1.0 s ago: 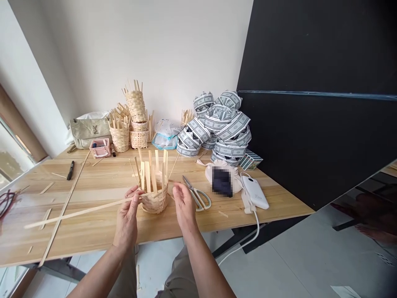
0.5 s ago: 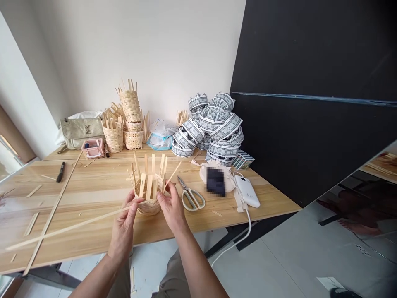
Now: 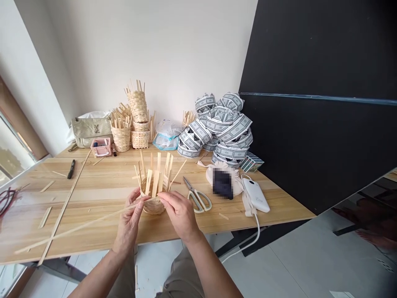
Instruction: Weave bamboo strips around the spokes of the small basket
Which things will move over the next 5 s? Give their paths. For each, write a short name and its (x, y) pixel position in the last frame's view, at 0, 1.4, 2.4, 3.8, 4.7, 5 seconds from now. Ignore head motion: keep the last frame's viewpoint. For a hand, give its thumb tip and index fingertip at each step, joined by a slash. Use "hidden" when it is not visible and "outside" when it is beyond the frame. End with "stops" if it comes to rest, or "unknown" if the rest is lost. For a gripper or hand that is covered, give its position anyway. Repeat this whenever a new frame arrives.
bamboo weaving strip: (84, 226) (136, 193) (87, 239) (98, 199) (114, 219) (122, 241)
left hand: (143, 200)/(149, 197) (146, 189)/(155, 183) (131, 195)/(137, 198) (141, 199)/(140, 203) (140, 206)/(137, 199) (137, 194)/(140, 184)
right hand: (163, 198)/(152, 199) (163, 192)/(166, 193) (148, 203)/(153, 206) (155, 202)/(156, 206) (169, 190)/(170, 185) (170, 190)/(167, 182)

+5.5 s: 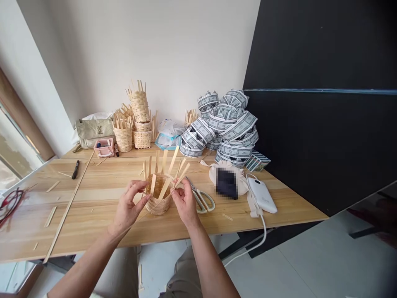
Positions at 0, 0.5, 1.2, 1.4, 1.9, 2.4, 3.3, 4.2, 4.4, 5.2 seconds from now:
small unfinished bamboo basket: (158, 195) (158, 194) (154, 194) (153, 193) (154, 192) (154, 189) (159, 183) stops
bamboo weaving strip: (123, 232) (112, 242) (133, 209) (134, 196) (123, 176) (127, 174) (128, 175) (121, 182) stops
left hand: (150, 193)/(150, 185) (153, 189)/(151, 192) (146, 188)/(145, 192) (145, 191)/(144, 188) (143, 189)/(145, 188) (146, 181)/(142, 186) (148, 177)/(146, 177) (149, 185)/(147, 187) (150, 184)/(148, 187) (154, 183)/(157, 186)
right hand: (172, 188)/(174, 182) (170, 202)/(161, 198) (152, 202)/(157, 210) (155, 199)/(157, 207) (156, 196)/(157, 198) (163, 193)/(157, 198) (167, 181)/(173, 170) (172, 190)/(169, 184) (173, 186)/(169, 179) (164, 184)/(165, 189)

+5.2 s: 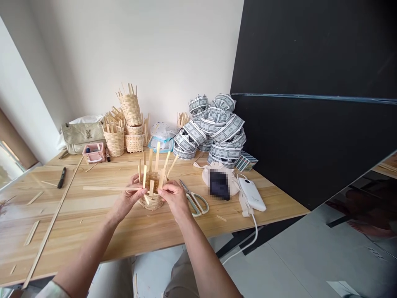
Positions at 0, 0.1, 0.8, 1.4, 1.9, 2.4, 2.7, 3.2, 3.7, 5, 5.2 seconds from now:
small unfinished bamboo basket: (152, 192) (152, 192) (155, 195) (156, 196) (155, 195) (156, 193) (158, 191) (155, 198) (141, 206) (127, 203) (126, 198)
bamboo weaving strip: (115, 189) (115, 189) (125, 184) (126, 183) (120, 184) (122, 187) (124, 193) (129, 185) (112, 199) (113, 194) (96, 193)
left hand: (148, 189)/(151, 192) (148, 189)/(152, 193) (155, 197)/(156, 194) (159, 198)/(155, 197) (146, 188)/(149, 193) (147, 189)/(147, 192) (150, 192)/(153, 195) (150, 191)/(154, 182) (140, 195)/(143, 192) (130, 193)/(129, 194) (123, 187)/(121, 191)
right hand: (158, 190)/(159, 195) (157, 190)/(159, 194) (162, 193)/(164, 202) (161, 194)/(166, 205) (163, 194)/(164, 201) (164, 191)/(171, 182) (166, 188)/(171, 180) (171, 179)/(169, 175) (153, 185)/(156, 179) (137, 188)/(128, 193) (176, 192)/(169, 193)

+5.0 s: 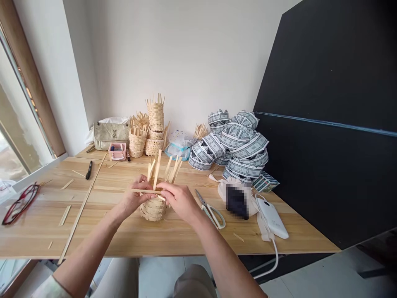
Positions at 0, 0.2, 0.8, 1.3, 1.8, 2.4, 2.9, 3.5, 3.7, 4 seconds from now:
bamboo weaving strip: (141, 191) (127, 188) (111, 191) (113, 193) (111, 193) (114, 199) (113, 198) (113, 197) (110, 195) (110, 192)
white-handled scissors: (210, 211) (210, 211) (209, 211) (173, 215) (167, 213) (166, 208) (166, 208) (165, 209) (184, 204) (200, 209)
left hand: (157, 194)/(153, 194) (151, 187)/(147, 190) (142, 183)/(139, 190) (146, 187)/(142, 193) (142, 187)/(136, 193) (150, 192)/(147, 196) (149, 193)/(145, 198) (148, 193)/(143, 197) (143, 190)/(138, 195) (147, 193)/(141, 200)
right hand: (164, 190)/(155, 193) (197, 200)/(189, 200) (209, 218)/(207, 219) (173, 221)/(175, 220) (170, 216)/(173, 216) (169, 210)/(171, 210) (168, 211)/(171, 212) (167, 210)/(170, 213) (180, 203)/(184, 207) (202, 211)/(204, 214)

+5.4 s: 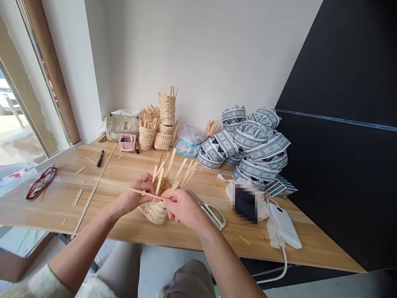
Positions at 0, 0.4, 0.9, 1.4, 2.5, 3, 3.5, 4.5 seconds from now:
small unfinished bamboo basket: (158, 204) (155, 203) (157, 201) (160, 198) (163, 194) stops
bamboo weaving strip: (131, 190) (133, 188) (139, 203) (147, 205) (124, 194) (127, 191) (129, 187) (144, 196)
left hand: (161, 199)/(157, 201) (159, 196)/(155, 198) (159, 198)/(153, 202) (159, 208)/(157, 199) (157, 196)/(159, 199) (158, 197)/(159, 200) (153, 192)/(152, 196) (158, 197)/(159, 198)
right hand: (164, 203)/(158, 206) (163, 198)/(161, 201) (165, 203)/(156, 197) (169, 205)/(160, 198) (178, 199)/(181, 190) (169, 196)/(176, 181) (171, 195)/(173, 181) (173, 194)/(176, 180)

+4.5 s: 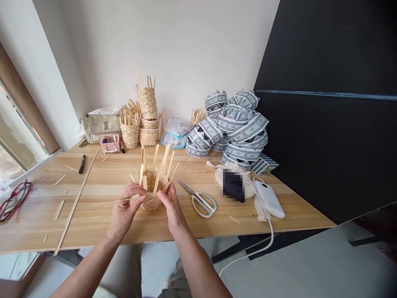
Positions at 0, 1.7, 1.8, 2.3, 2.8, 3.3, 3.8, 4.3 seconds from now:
small unfinished bamboo basket: (152, 191) (150, 190) (150, 190) (150, 189) (152, 187) (155, 185) (158, 185) (158, 184)
bamboo weaving strip: (129, 198) (132, 204) (132, 204) (134, 187) (127, 178) (128, 176) (130, 181) (130, 180)
left hand: (145, 196)/(145, 196) (138, 196)/(140, 192) (138, 196)/(139, 191) (138, 185)/(140, 184) (142, 180)/(143, 181) (143, 178)/(143, 173) (148, 181)/(146, 172) (147, 179)/(149, 171)
right hand: (159, 190)/(162, 176) (153, 195)/(151, 200) (154, 194)/(150, 198) (152, 191)/(145, 192) (157, 188)/(151, 192) (162, 190)/(153, 191) (165, 183)/(167, 172) (165, 182)/(166, 171)

